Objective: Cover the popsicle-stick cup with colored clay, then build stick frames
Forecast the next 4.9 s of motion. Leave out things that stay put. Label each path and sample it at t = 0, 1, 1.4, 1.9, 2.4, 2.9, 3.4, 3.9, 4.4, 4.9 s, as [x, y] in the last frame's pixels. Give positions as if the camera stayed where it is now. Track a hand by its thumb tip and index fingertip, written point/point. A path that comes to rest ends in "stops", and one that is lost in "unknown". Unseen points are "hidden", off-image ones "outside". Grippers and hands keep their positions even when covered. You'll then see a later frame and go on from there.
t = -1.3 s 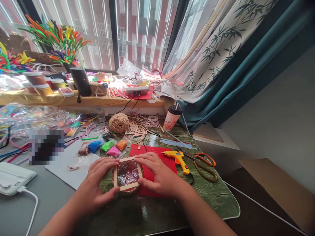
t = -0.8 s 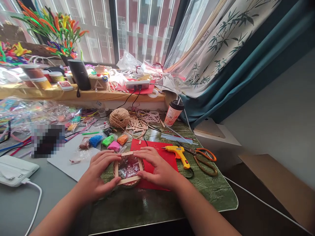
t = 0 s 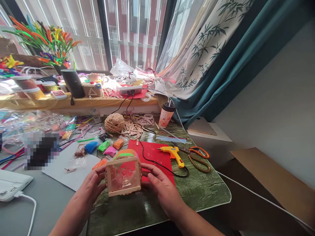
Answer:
clay-covered popsicle-stick cup: [124, 174] [124, 179] [129, 153] [130, 159] [131, 159] [132, 160] [131, 162] [130, 167] [132, 171] [129, 169]
left hand: [99, 168]/[109, 164] [106, 183]/[110, 160] [125, 166]/[119, 140] [127, 172]/[123, 146] [116, 146]/[124, 142] [119, 147]/[126, 144] [118, 149]/[123, 146] [114, 155]/[122, 150] [120, 157]/[127, 153] [119, 150]/[127, 148]
right hand: [146, 173]/[140, 165] [150, 192]/[145, 160] [138, 161]/[143, 143] [142, 161]/[142, 150] [148, 145]/[138, 143] [145, 146]/[137, 143] [144, 149]/[136, 146] [145, 149]/[134, 146] [140, 152]/[131, 151] [141, 156]/[134, 150]

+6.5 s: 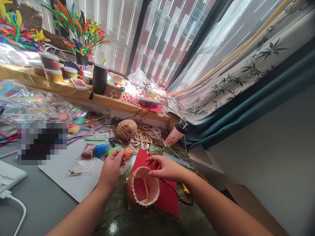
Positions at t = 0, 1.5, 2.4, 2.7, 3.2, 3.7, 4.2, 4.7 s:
clay-covered popsicle-stick cup: [143, 187] [142, 167] [142, 168] [142, 168] [140, 170] [143, 188] [143, 180] [147, 199]
left hand: [126, 149]/[124, 157] [134, 157]/[140, 155] [142, 171]/[134, 153] [143, 172]/[132, 151] [138, 165]/[132, 154] [140, 169]/[141, 159] [142, 164]/[141, 159] [150, 178]/[148, 177]
right hand: [147, 171]/[143, 163] [145, 183]/[148, 146] [149, 179]/[149, 148] [150, 181]/[148, 149] [154, 186]/[159, 153] [162, 184]/[153, 161] [164, 142]/[165, 140] [148, 149]/[148, 145]

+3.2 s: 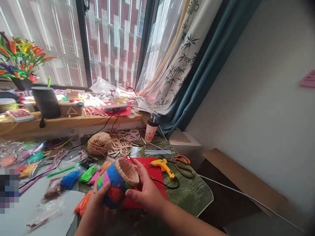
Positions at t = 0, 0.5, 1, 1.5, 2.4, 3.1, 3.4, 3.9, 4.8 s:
clay-covered popsicle-stick cup: [117, 183] [124, 200] [125, 191] [133, 208] [119, 183] [121, 180] [117, 183] [134, 171] [129, 176]
thin wooden stick: hidden hidden hidden hidden hidden [137, 155] [138, 163] [145, 150] [140, 161]
left hand: [113, 180]/[110, 168] [115, 183]/[121, 170] [118, 176]/[120, 170] [129, 186]/[131, 185] [109, 175]/[110, 166] [109, 179]/[105, 170] [106, 170]/[112, 166] [111, 157]/[119, 159] [125, 169]/[119, 165]
right hand: [127, 195]/[133, 156] [138, 187]/[132, 167] [142, 143]/[144, 140] [129, 156]/[129, 151] [123, 153]/[124, 149] [141, 152]/[137, 156] [145, 157]/[139, 161] [150, 148]/[143, 152] [144, 158]/[139, 160]

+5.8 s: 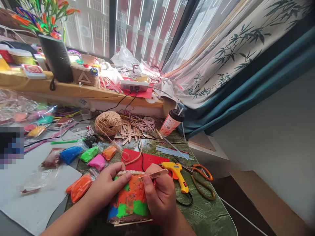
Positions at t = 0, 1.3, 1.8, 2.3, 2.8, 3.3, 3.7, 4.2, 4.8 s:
clay-covered popsicle-stick cup: [129, 198] [125, 201] stops
thin wooden stick: [153, 174] [155, 183] [144, 178] [141, 172] [129, 172] [145, 175] [139, 175] [133, 179] [140, 173]
left hand: [132, 172]/[121, 180] [135, 186]/[129, 179] [131, 172]/[128, 178] [130, 172]/[128, 179] [131, 174]/[130, 181] [129, 170]/[130, 178] [130, 170]/[129, 179] [131, 172]/[130, 180] [131, 171]/[133, 178]
right hand: [144, 176]/[144, 187] [142, 182]/[147, 179] [131, 184]/[130, 183] [131, 178]/[128, 174] [122, 182]/[116, 189] [134, 182]/[137, 175] [125, 186]/[128, 177] [125, 183]/[120, 185] [127, 182]/[127, 180]

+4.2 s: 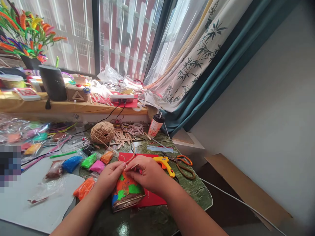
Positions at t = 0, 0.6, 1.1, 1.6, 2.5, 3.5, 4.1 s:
thin wooden stick: [132, 168] [136, 163] [131, 163] [136, 161] [130, 164] [136, 162] [136, 160]
right hand: [127, 173]/[123, 174] [128, 171]/[127, 170] [127, 171]/[124, 173] [128, 170]/[127, 170] [127, 172]/[126, 177] [128, 171]/[129, 170] [127, 170]/[127, 169]

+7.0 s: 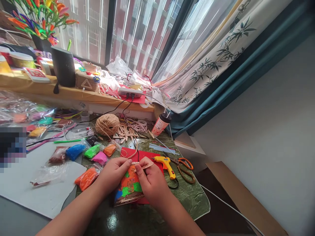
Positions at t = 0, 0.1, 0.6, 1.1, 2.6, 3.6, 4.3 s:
thin wooden stick: [145, 167] [145, 167] [145, 165] [148, 173] [152, 170] [149, 169] [148, 171]
right hand: [136, 164]/[137, 173] [136, 165]/[137, 174] [136, 163]/[138, 173] [139, 168]/[137, 176] [143, 166]/[140, 176] [140, 164]/[139, 175] [139, 167]/[138, 178]

